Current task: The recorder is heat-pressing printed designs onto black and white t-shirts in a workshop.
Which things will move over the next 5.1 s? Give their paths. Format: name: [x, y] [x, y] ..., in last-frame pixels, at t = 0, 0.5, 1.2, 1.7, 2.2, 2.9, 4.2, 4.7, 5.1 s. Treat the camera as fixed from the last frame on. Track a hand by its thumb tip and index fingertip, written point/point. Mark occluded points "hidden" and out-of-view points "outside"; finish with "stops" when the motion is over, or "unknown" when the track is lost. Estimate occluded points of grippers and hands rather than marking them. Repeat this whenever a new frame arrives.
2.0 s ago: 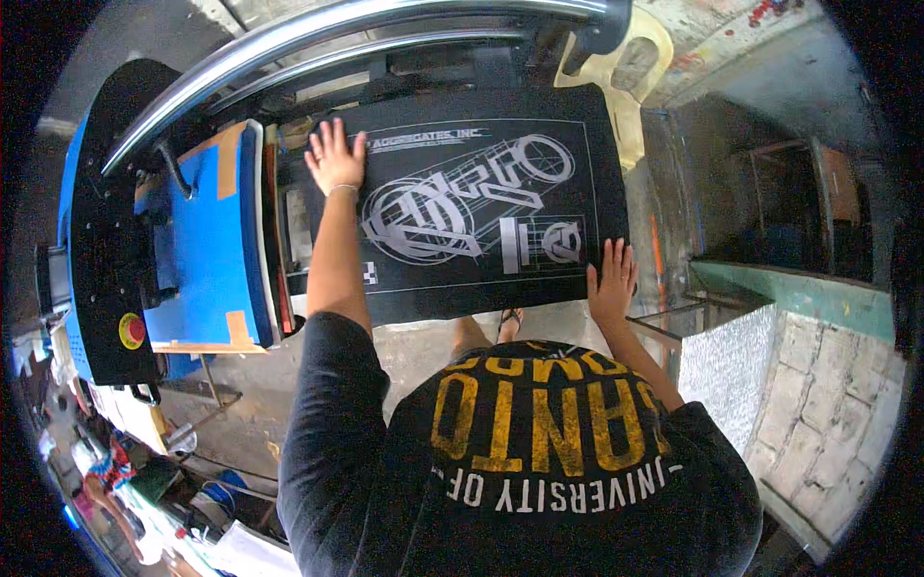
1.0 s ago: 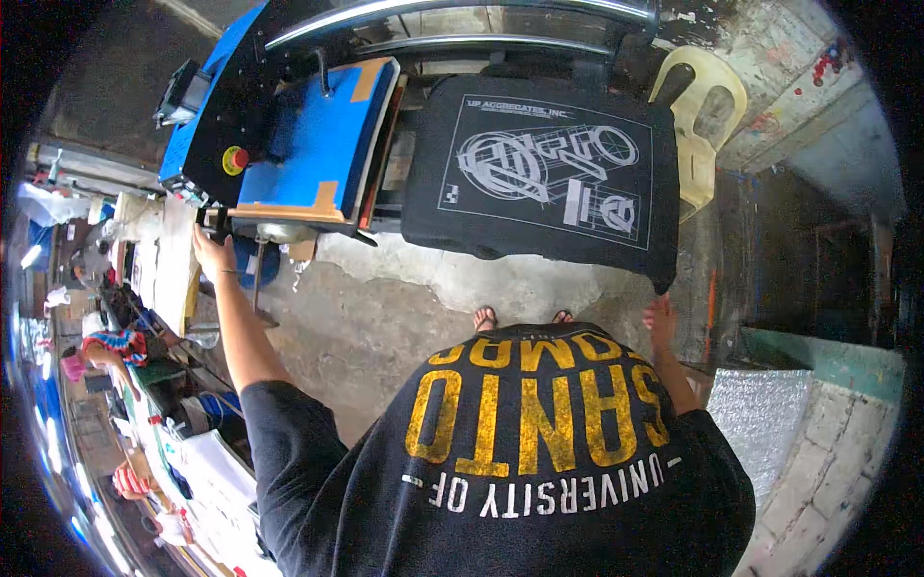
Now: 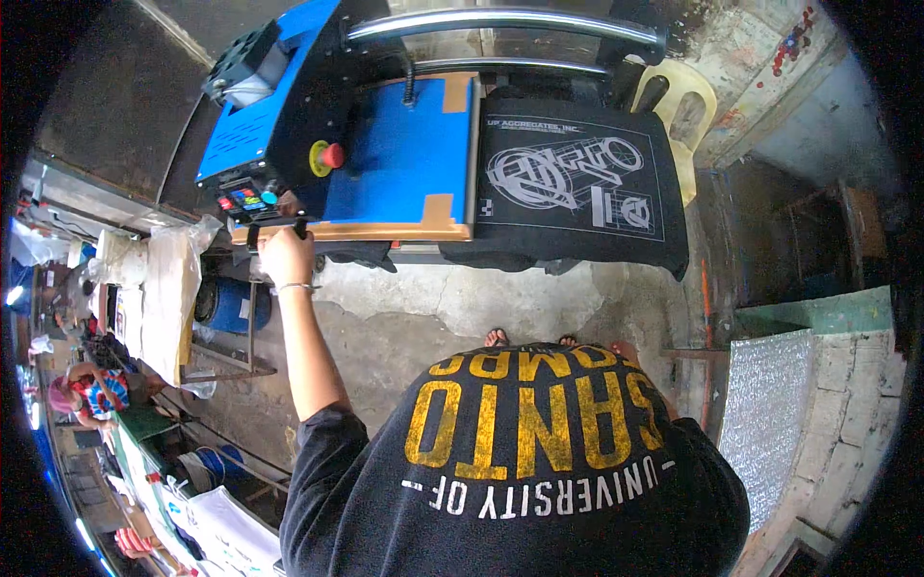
black printed t-shirt: hidden [297, 171] [297, 171] [297, 171] [297, 171] [271, 198] outside outside outside
blue heat press head: [339, 137] [432, 109] [552, 118] [580, 129] [580, 129] [580, 129] hidden hidden hidden
left hand: [296, 219]/[280, 229] [445, 233]/[430, 188] [621, 246]/[652, 198] [663, 251]/[683, 205] [592, 319]/[621, 297] [392, 465]/[375, 462] [385, 553]/[389, 555] outside outside
right hand: [587, 322]/[582, 326] [616, 339]/[611, 338] [645, 347]/[640, 347] [637, 339]/[633, 340] [565, 314]/[563, 314] [362, 214]/[384, 207] outside/[273, 567] outside outside

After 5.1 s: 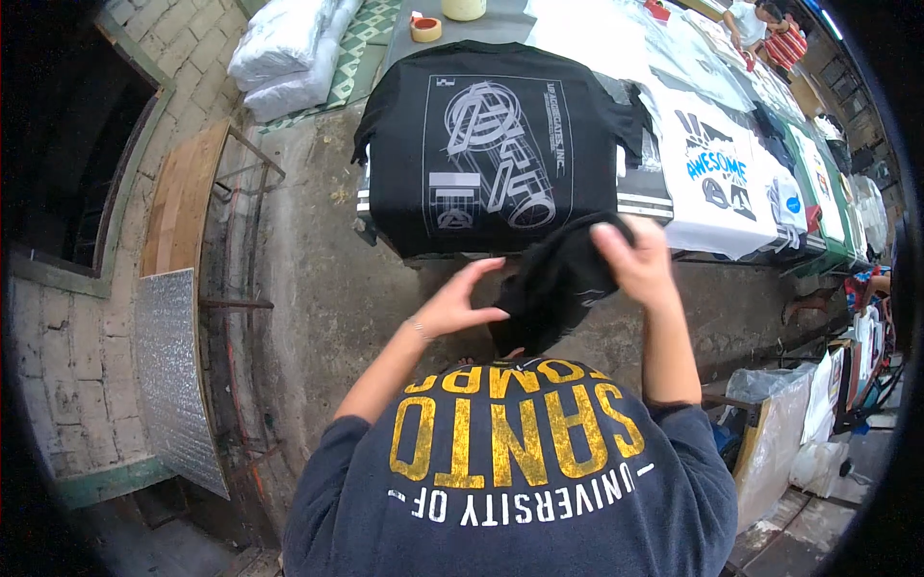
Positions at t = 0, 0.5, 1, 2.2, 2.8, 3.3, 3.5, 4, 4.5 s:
black printed t-shirt: [556, 281] [636, 227] [587, 146] [492, 118] [497, 122] [490, 123] [494, 127] [498, 135] [492, 140]
left hand: [499, 306]/[496, 269] [480, 249]/[478, 236] [315, 221]/[304, 210] [384, 87]/[383, 84] [336, 105]/[329, 105] [376, 207]/[371, 211] [379, 202]/[370, 202] [383, 201]/[374, 209] [391, 221]/[387, 225]
right hand: [597, 232]/[599, 241] [766, 200]/[744, 188] [746, 210]/[745, 198] [609, 97]/[614, 96] [651, 109]/[654, 107] [611, 209]/[615, 210] [603, 208]/[611, 210] [606, 201]/[609, 209] [588, 234]/[592, 245]

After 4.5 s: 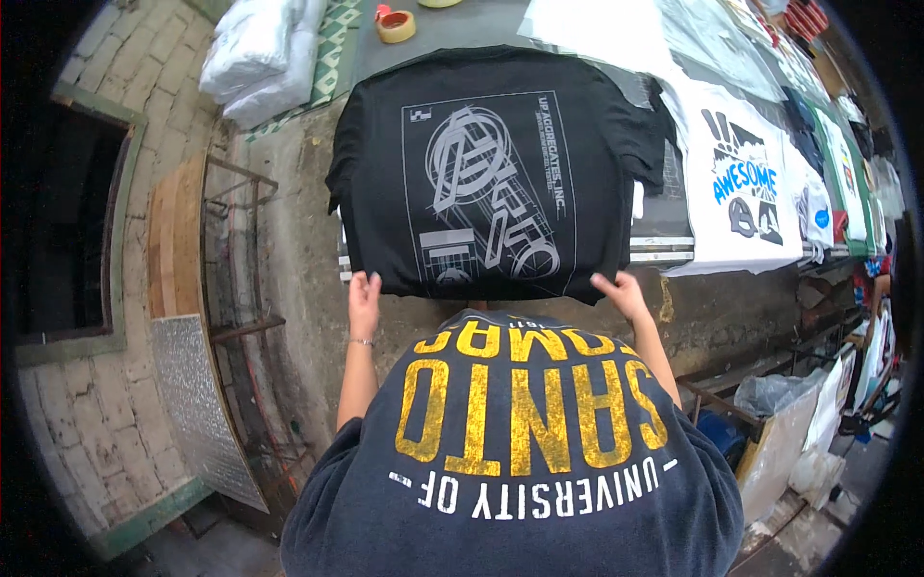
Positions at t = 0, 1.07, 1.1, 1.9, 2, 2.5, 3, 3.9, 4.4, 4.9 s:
black printed t-shirt: [488, 180] [524, 156] [524, 156] [524, 156] [524, 156] [524, 156] [524, 156] [524, 156] hidden hidden
white AWESOME t-shirt: [741, 179] [741, 179] [741, 179] [741, 179] [741, 179] [746, 188] [794, 214] [749, 413] [681, 523] outside
left hand: [382, 277]/[379, 278] [471, 61]/[462, 55] [470, 60]/[460, 55] [679, 185]/[674, 179] [682, 179]/[676, 173] [681, 145]/[669, 150] [798, 260]/[794, 263] [756, 456]/[756, 453] [737, 505]/[734, 513] [747, 538]/[744, 543]
right hand: [600, 278]/[604, 287] [568, 425]/[568, 428] [563, 430]/[563, 434] [676, 386]/[675, 385] [675, 383]/[674, 381] [688, 374]/[686, 373] [785, 300]/[810, 297] [720, 449]/[725, 451] [597, 559]/[601, 558] outside

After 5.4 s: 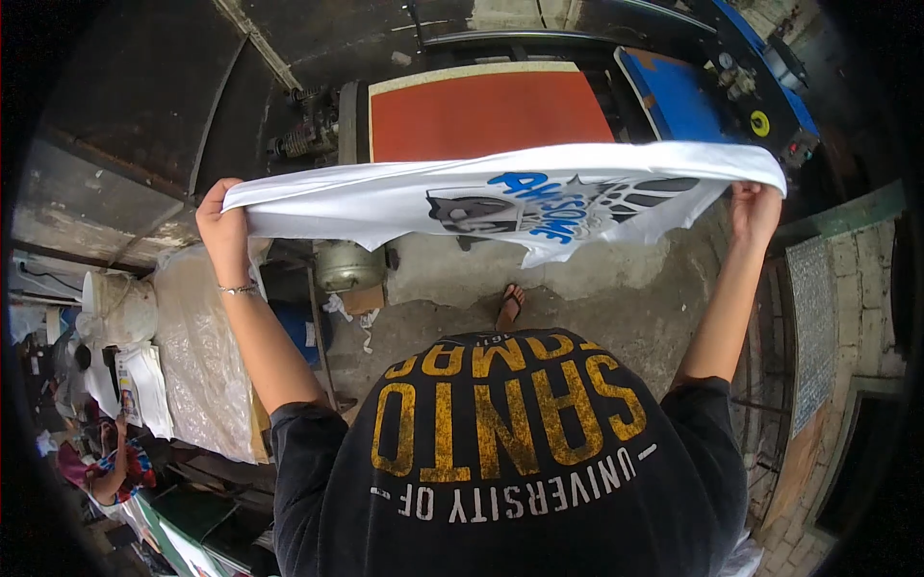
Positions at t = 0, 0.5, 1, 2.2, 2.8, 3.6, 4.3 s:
white AWESOME t-shirt: [527, 202] [494, 149] [500, 189] [499, 198] [498, 185] [502, 184] [508, 190]
left hand: [236, 189]/[244, 187] [277, 108]/[278, 107] [344, 139]/[342, 150] [333, 136]/[330, 138] [389, 119]/[380, 111] [366, 264]/[387, 267] [352, 283]/[357, 297]
right hand: [762, 167]/[758, 155] [639, 63]/[632, 60] [576, 91]/[584, 83] [572, 92]/[585, 97] [552, 85]/[560, 79] [623, 212]/[652, 203] [634, 248]/[629, 260]

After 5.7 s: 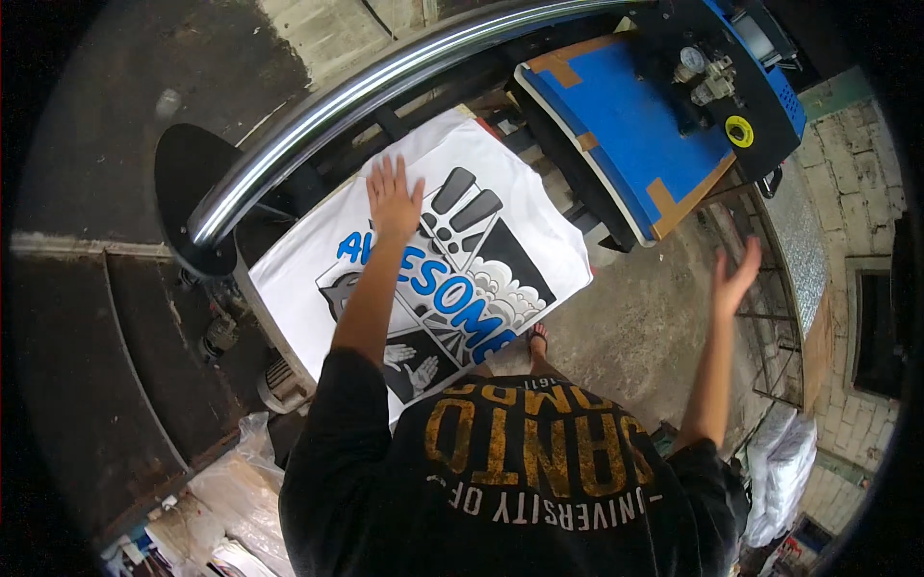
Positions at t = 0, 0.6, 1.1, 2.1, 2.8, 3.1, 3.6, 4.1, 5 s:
black printed t-shirt: hidden hidden hidden [651, 139] [651, 139] [651, 139] [651, 139] [651, 139] [767, 114]
blue heat press head: [671, 115] [684, 104] [664, 132] [486, 262] [418, 300] [425, 298] [406, 296] stops
left hand: [419, 180]/[401, 158] [393, 386]/[362, 385] [519, 370]/[500, 355] [630, 359]/[623, 330] [470, 443]/[488, 433] [475, 441]/[489, 434] [442, 453]/[465, 428] [593, 280]/[591, 280] [794, 165]/[791, 165]
right hand: [724, 251]/[752, 237] [747, 174]/[753, 164] [718, 216]/[729, 205] [566, 403]/[571, 383] [517, 447]/[507, 435] [516, 451]/[511, 443] [521, 464]/[513, 453] [692, 351]/[690, 348] [779, 245]/[790, 237]

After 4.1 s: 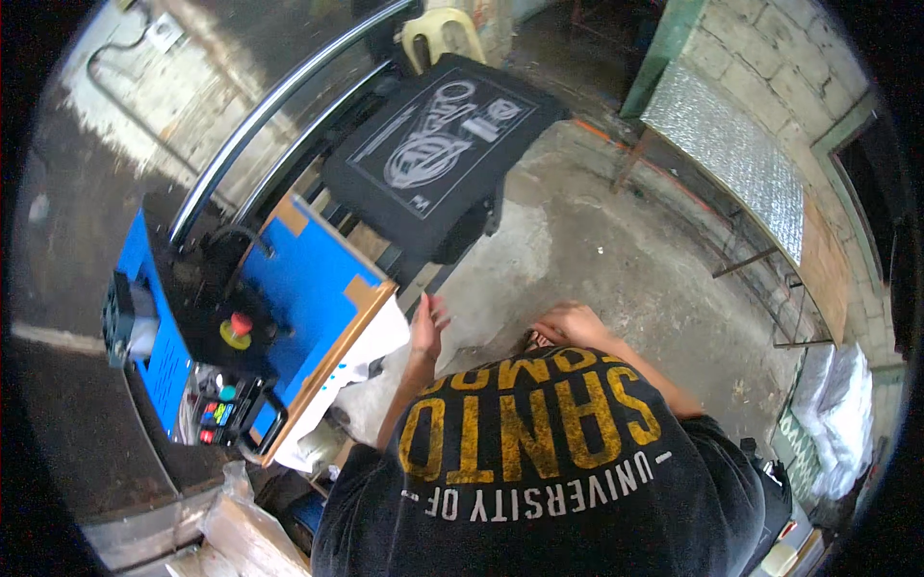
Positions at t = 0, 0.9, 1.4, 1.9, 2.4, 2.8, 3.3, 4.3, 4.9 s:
black printed t-shirt: [440, 144] [550, 37] [691, 304] [644, 453] [705, 545] [716, 563] [692, 547] [684, 545] [688, 558]
left hand: [422, 296]/[436, 297] [593, 59]/[598, 62] [695, 200]/[708, 217] [772, 415]/[774, 417] [823, 406]/[828, 405] [800, 506]/[802, 506] [769, 507]/[767, 505] [720, 462]/[723, 453] [734, 519]/[740, 518]
right hand: [539, 329]/[541, 327] [620, 154]/[633, 137] [670, 328]/[683, 331] [523, 543]/[527, 551] outside outside outside outside outside

